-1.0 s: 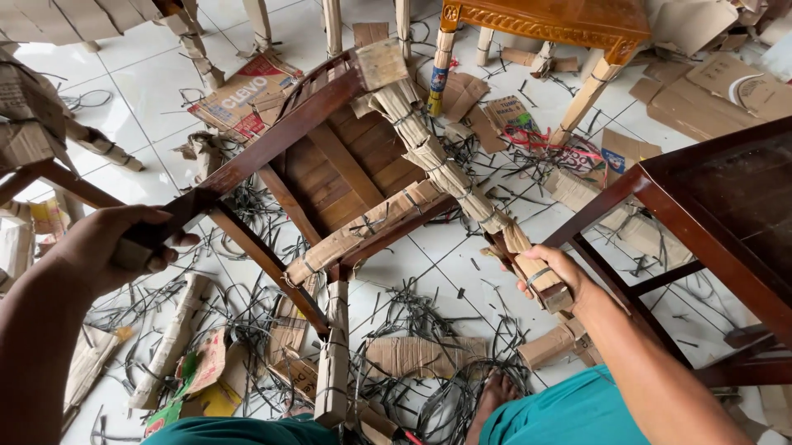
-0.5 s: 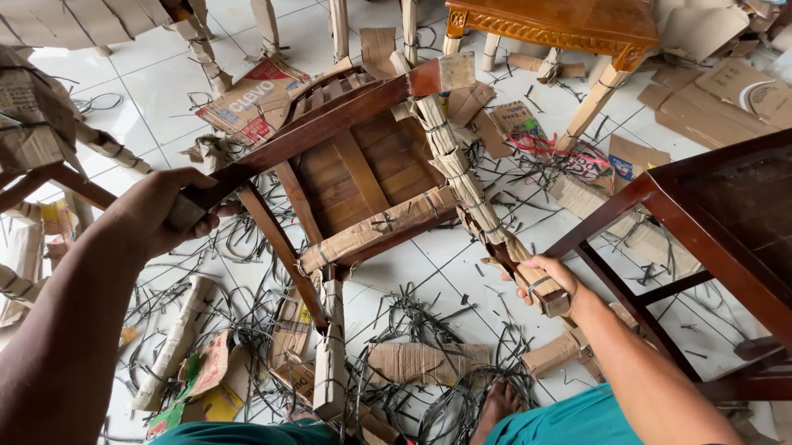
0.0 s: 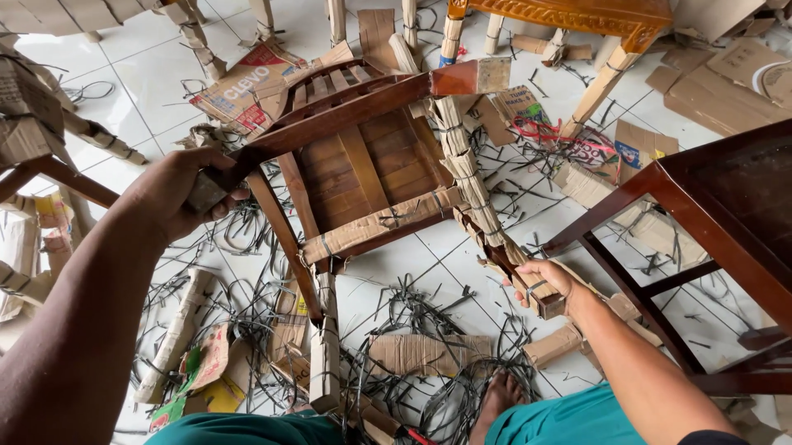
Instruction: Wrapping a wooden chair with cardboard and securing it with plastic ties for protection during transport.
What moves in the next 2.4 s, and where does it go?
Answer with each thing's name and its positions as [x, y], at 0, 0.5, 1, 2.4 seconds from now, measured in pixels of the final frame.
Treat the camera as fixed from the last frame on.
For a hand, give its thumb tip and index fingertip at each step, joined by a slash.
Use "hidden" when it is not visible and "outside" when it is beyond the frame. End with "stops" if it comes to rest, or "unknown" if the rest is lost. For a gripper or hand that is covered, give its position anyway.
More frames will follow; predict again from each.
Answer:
wooden chair partly wrapped in cardboard: [366, 174] [372, 176] [375, 179] [331, 178]
left hand: [229, 164]/[229, 171] [260, 154]/[261, 165] [282, 151]/[271, 159] [89, 197]/[78, 228]
right hand: [520, 270]/[504, 278] [520, 280]/[514, 272] [514, 280]/[508, 270] [477, 321]/[482, 320]

